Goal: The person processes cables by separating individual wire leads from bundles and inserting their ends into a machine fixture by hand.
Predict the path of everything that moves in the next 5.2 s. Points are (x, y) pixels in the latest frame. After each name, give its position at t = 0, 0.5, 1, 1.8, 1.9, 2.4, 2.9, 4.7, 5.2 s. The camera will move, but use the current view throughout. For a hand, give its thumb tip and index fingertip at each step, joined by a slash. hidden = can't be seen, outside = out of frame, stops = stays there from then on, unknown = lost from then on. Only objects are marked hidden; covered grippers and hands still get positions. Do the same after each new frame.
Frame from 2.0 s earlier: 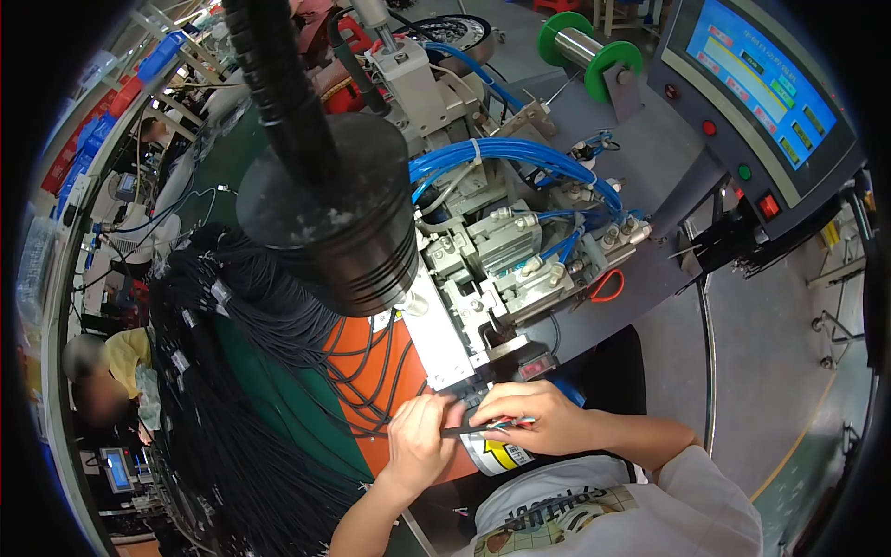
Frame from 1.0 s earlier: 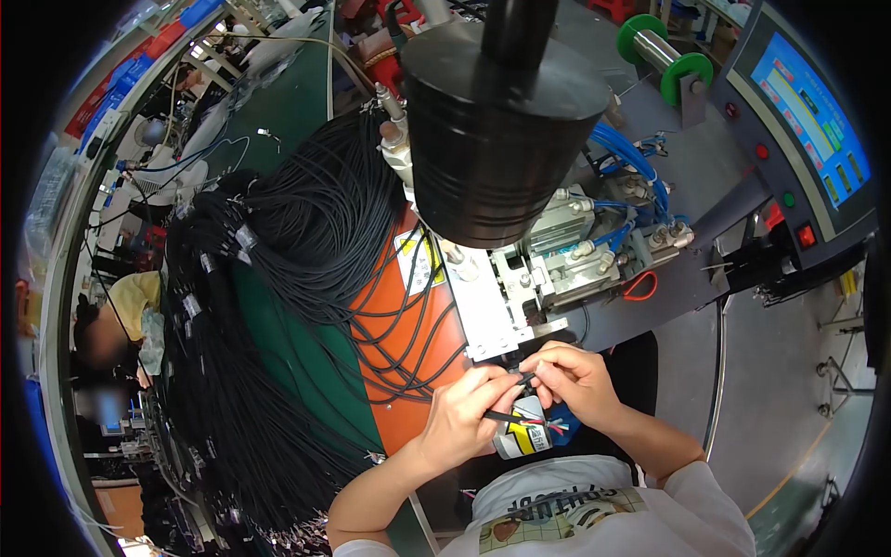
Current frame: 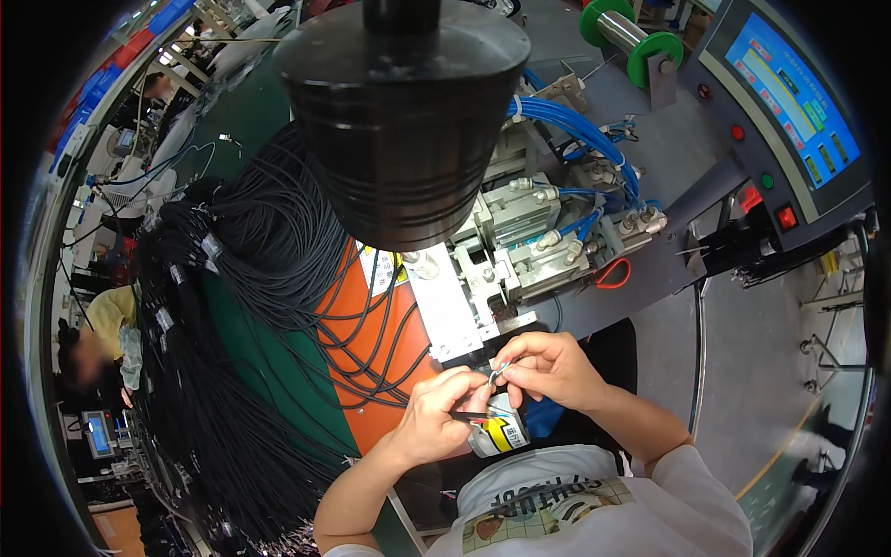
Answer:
black cable with colored wire leads: (466, 415) (478, 416) (482, 419) (498, 422) (494, 423) (493, 423) (498, 422) hidden hidden
left hand: (489, 393)/(488, 385) (487, 388)/(477, 390) (486, 389)/(480, 377) (480, 404)/(491, 364) stops
right hand: (505, 374)/(495, 369) (498, 375)/(497, 368) (505, 374)/(506, 368) (506, 369)/(507, 360) stops

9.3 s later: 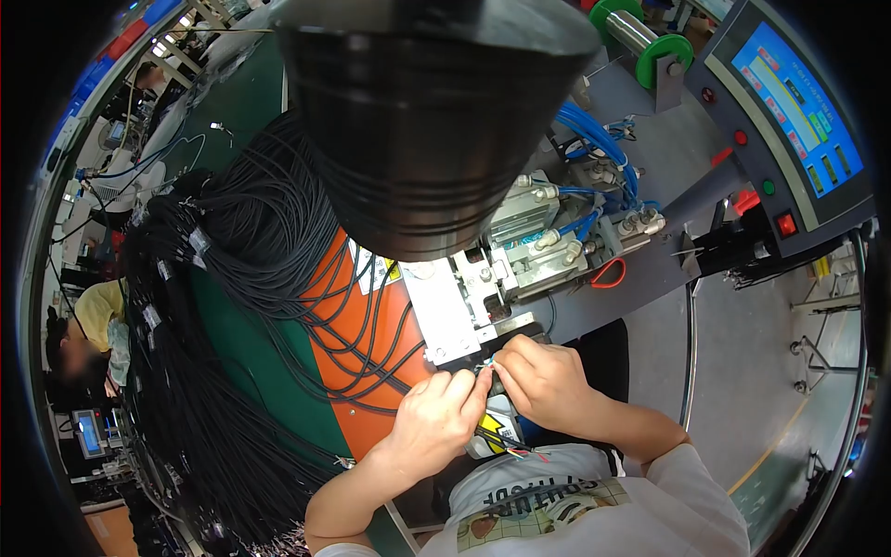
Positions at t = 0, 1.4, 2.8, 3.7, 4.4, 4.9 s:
black cable with colored wire leads: hidden (478, 386) (485, 375) (484, 372) (487, 381) (484, 369)
black cable with colored wire leads: (486, 433) (452, 420) (475, 416) (461, 414) (487, 426) (478, 421)
left hand: (474, 410)/(490, 368) (468, 405)/(465, 390) (485, 390)/(477, 388) (485, 394)/(478, 392) (482, 400)/(479, 387) (468, 411)/(487, 370)
right hand: (501, 371)/(502, 365) (504, 378)/(489, 367) (506, 369)/(483, 363) (506, 365)/(486, 363) (500, 370)/(504, 364) (500, 369)/(504, 363)

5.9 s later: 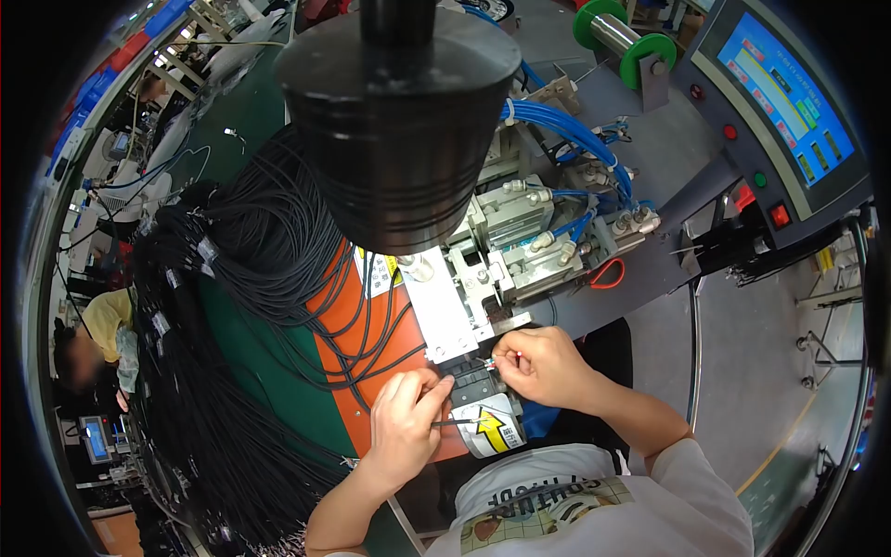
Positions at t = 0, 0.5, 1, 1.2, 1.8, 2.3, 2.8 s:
black cable with colored wire leads: (454, 422) (469, 396) (477, 387) (483, 384) (486, 387) (486, 369) (487, 371)
left hand: (440, 405)/(454, 378) (461, 406)/(462, 394) (482, 397)/(476, 404) (483, 399)/(480, 403) (480, 401)/(474, 403) (472, 399)/(483, 369) (476, 402)/(483, 368)
right hand: (499, 359)/(504, 354) (492, 397)/(476, 387) (487, 394)/(477, 371) (499, 382)/(484, 372) (497, 383)/(496, 378) (500, 369)/(504, 363) (500, 373)/(507, 368)

